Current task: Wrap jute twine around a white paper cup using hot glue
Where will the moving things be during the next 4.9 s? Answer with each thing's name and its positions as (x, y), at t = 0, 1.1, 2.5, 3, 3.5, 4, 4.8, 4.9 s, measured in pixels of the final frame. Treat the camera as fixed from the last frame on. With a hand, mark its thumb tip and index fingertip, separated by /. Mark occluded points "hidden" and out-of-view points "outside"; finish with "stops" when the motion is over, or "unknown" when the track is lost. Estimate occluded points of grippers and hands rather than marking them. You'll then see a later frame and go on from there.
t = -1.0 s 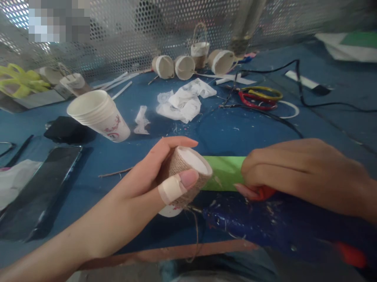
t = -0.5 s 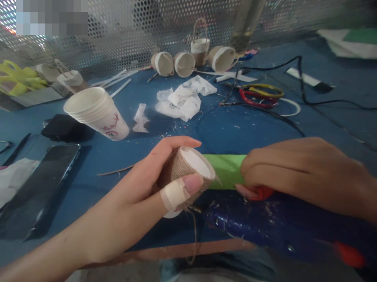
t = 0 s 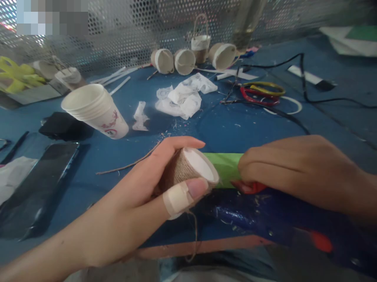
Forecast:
twine-wrapped paper cup: (190, 179) (179, 174) (179, 175) (180, 176) (180, 176) (180, 176) (186, 181) (188, 183)
left hand: (206, 178)/(208, 149) (195, 141)/(191, 139) (195, 146)/(190, 140) (194, 146)/(192, 140) (191, 148)/(192, 139) (192, 150)/(191, 140) (200, 162)/(199, 148) (201, 166)/(201, 151)
right hand: (252, 175)/(244, 181) (250, 167)/(248, 179) (250, 168)/(248, 181) (251, 170)/(250, 181) (250, 171)/(251, 181) (252, 172)/(249, 181) (248, 173)/(244, 181) (249, 174)/(244, 181)

